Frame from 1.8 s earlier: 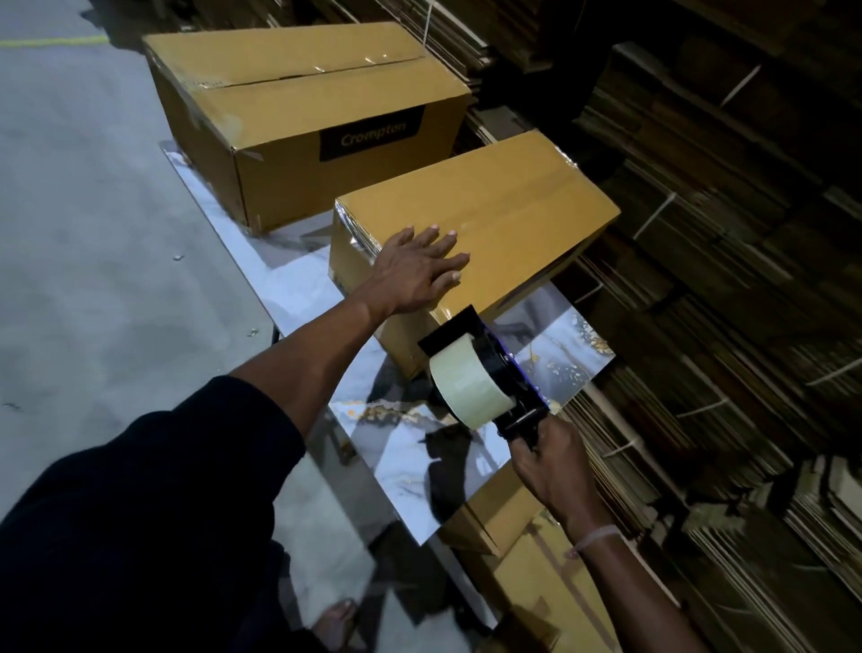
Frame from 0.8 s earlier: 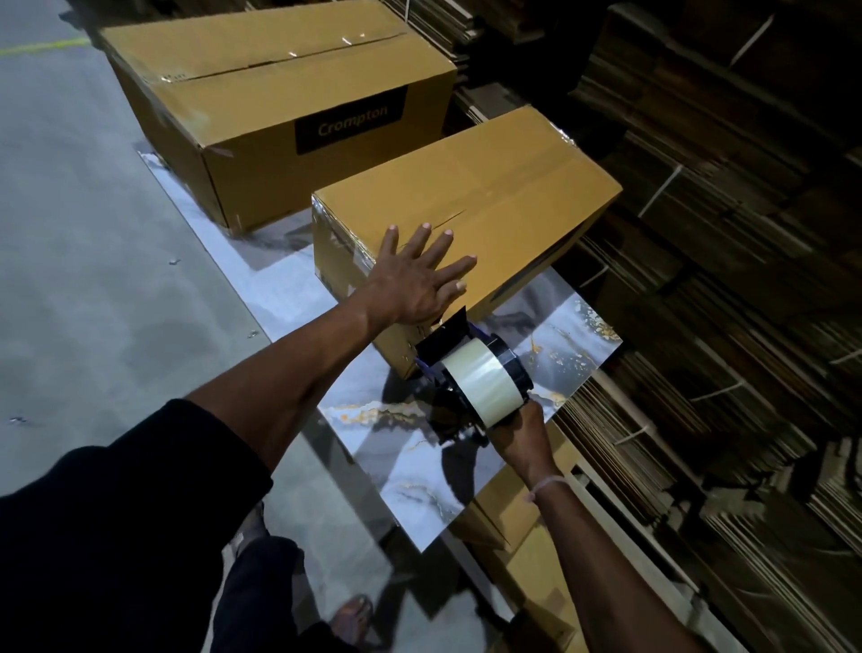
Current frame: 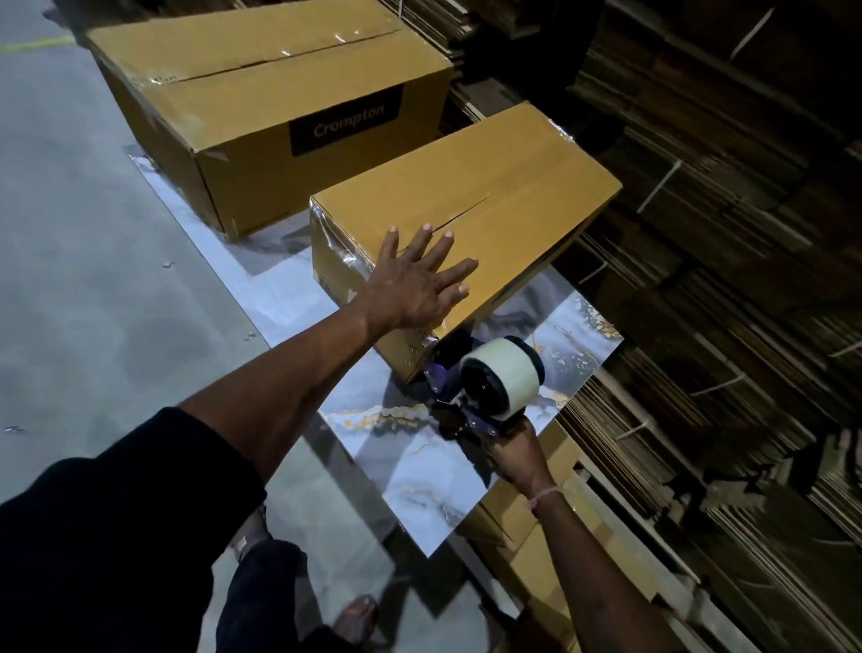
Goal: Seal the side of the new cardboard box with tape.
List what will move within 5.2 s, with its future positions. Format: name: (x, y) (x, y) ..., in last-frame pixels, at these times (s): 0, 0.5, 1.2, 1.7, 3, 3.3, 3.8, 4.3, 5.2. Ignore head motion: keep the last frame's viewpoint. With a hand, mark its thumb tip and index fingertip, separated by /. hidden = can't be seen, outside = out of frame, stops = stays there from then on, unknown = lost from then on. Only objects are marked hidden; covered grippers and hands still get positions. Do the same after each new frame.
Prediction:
taped brown Crompton cardboard box: (461, 219) (463, 219) (460, 208) (459, 190) (450, 190) (454, 191) (465, 200) (458, 188) (466, 198)
left hand: (465, 283)/(473, 248) (467, 282)/(475, 248) (459, 286)/(469, 259) (397, 291)/(437, 258) (348, 247)/(367, 161) (373, 207)/(371, 156) (374, 194)/(372, 154) (372, 191)/(369, 152) (344, 174)/(356, 188)
right hand: (473, 429)/(475, 422) (436, 439)/(447, 457) (433, 408)/(441, 439) (406, 304)/(429, 268) (392, 274)/(398, 229) (425, 294)/(432, 254) (518, 224)/(550, 222) (456, 290)/(487, 276) (493, 282)/(489, 295)

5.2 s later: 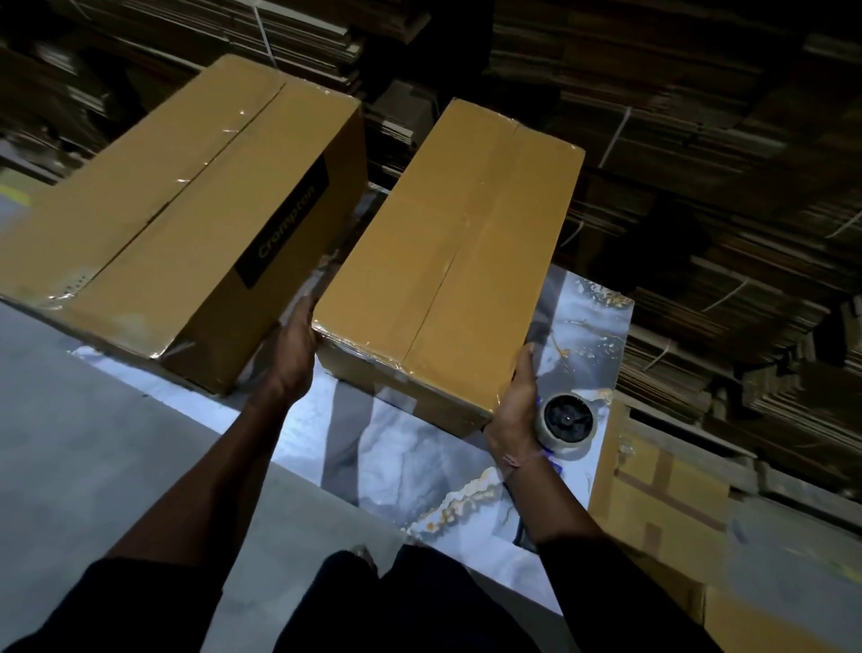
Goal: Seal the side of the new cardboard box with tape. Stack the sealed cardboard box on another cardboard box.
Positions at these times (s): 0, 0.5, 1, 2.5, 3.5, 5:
taped brown Crompton cardboard box: (451, 263) (421, 253) (372, 237) (21, 85) outside hidden

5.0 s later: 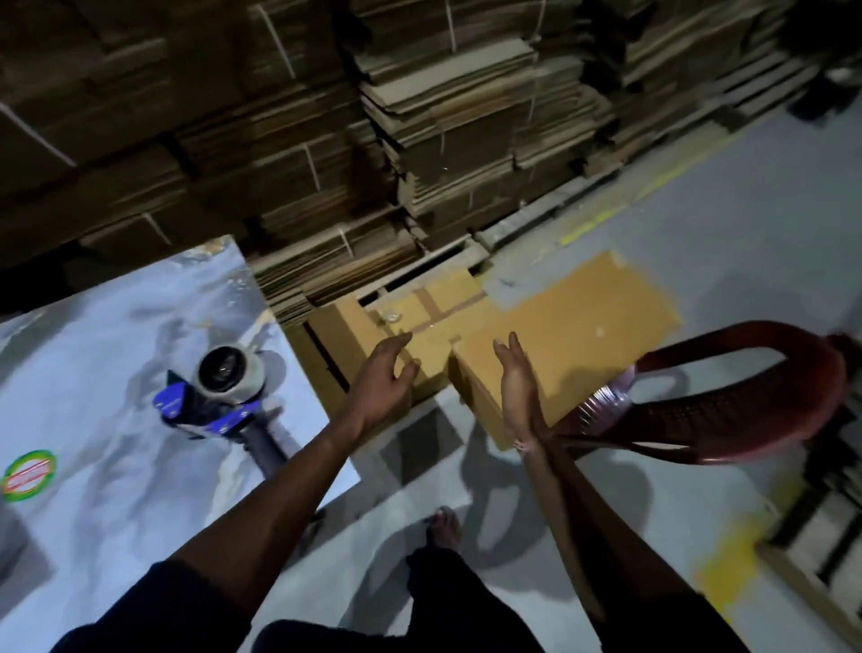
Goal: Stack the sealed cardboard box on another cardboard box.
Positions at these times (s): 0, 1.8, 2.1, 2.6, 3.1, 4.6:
brown cardboard box with scuffed corner: (566, 343) (532, 296) (494, 241) (300, 196) (80, 302) (121, 368)
left hand: (417, 362)/(413, 337) (470, 347)/(432, 313) (387, 338)/(334, 304) (50, 384)/outside outside outside
right hand: (497, 344)/(513, 331) (549, 347)/(586, 316) (501, 304)/(560, 242) (217, 305)/(279, 202) outside outside/(28, 376)

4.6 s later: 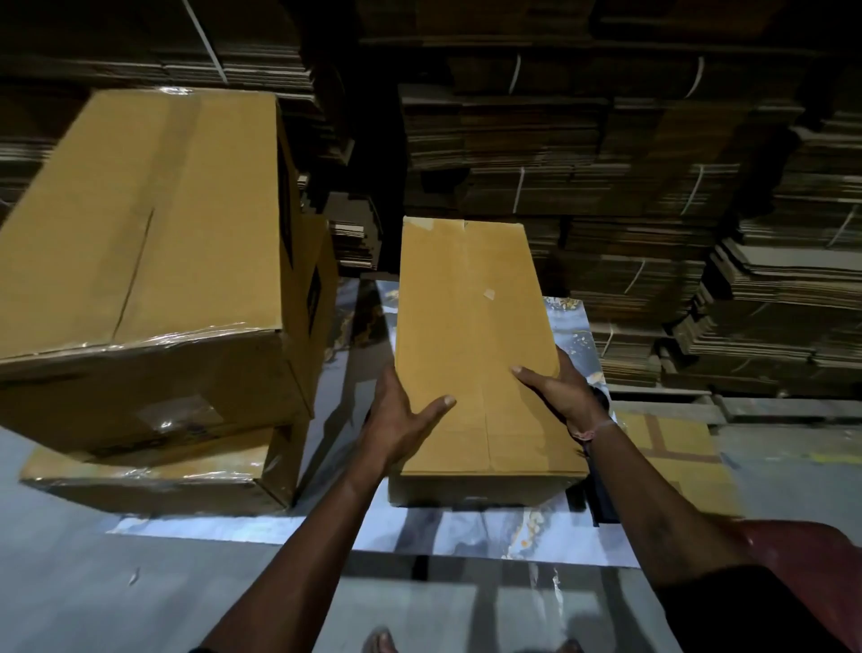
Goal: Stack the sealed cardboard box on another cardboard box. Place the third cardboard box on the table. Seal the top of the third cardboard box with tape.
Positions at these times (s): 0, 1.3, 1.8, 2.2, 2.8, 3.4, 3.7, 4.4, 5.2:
blue and black tape dispenser: (597, 495) (607, 415) (683, 313) (654, 249) (530, 182) (478, 172) (470, 172) (471, 173) (480, 171)
brown cardboard box with scuffed corner: (478, 353) (493, 355) (522, 363) (557, 355) (519, 334) (499, 329) (493, 327) (487, 328) (481, 319)
left hand: (452, 397)/(402, 361) (473, 405)/(425, 342) (509, 414)/(454, 354) (558, 407)/(488, 361) (461, 250)/(436, 231) (458, 231)/(427, 192) (459, 229)/(423, 190) (450, 230)/(421, 200) (442, 217)/(444, 215)
right hand: (512, 367)/(528, 344) (580, 446)/(591, 465) (645, 347)/(642, 354) (616, 287)/(620, 297) (519, 223)/(520, 226) (487, 215)/(494, 212) (483, 218)/(493, 210) (480, 226)/(490, 216) (474, 222)/(485, 220)

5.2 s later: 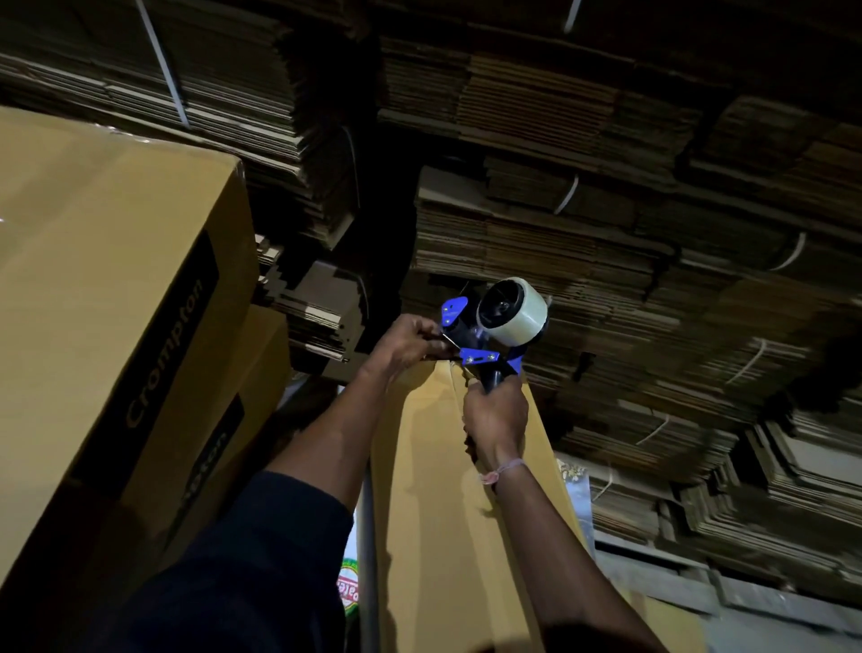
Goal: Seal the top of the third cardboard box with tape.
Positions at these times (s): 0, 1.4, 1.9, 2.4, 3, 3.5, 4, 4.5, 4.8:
blue and black tape dispenser: (493, 331) (466, 338) (465, 345) (473, 376) (474, 392) (490, 429) (487, 431) (498, 468) (501, 485)
brown cardboard box with scuffed corner: (451, 512) (447, 513) (452, 519) (460, 522) (454, 520) (466, 525) (464, 526) (474, 557) (474, 567)
left hand: (433, 351)/(438, 347) (432, 350)/(433, 353) (418, 373)/(417, 360) (421, 363)/(418, 370) (429, 369)/(441, 368) (450, 365)/(445, 373) (456, 370)/(451, 373) (460, 370)/(447, 369) (456, 399)/(467, 361)
right hand: (472, 383)/(486, 381) (467, 398)/(488, 382) (471, 395)/(476, 394) (473, 436)/(485, 417) (477, 457)/(481, 444) (492, 497)/(492, 487) (486, 500)/(490, 485) (508, 546)/(509, 536) (508, 567)/(511, 549)

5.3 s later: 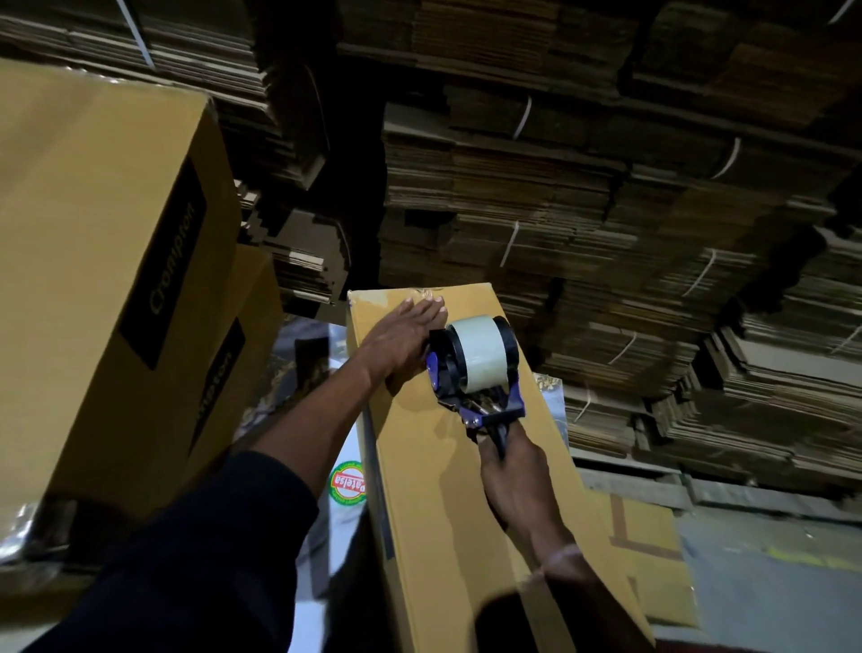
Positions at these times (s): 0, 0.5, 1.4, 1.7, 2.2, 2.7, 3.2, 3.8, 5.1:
blue and black tape dispenser: (477, 377) (497, 428) (508, 475) (522, 511) (521, 516) (532, 544) (560, 613) outside (550, 608)
brown cardboard box with scuffed corner: (465, 464) (467, 478) (466, 505) (461, 508) (464, 515) (460, 513) (468, 498) (481, 505) (465, 449)
left hand: (432, 346)/(445, 303) (444, 354)/(453, 324) (447, 402)/(463, 374) (456, 442)/(475, 411) (456, 479)/(475, 455) (458, 475)/(478, 452) (466, 477)/(482, 446) (474, 487)/(486, 452) (471, 520)/(487, 487)
right hand: (485, 438)/(492, 431) (505, 500)/(512, 480) (521, 559)/(525, 538) (535, 603)/(541, 575) (538, 610)/(544, 591) (550, 643)/(556, 618) outside outside outside

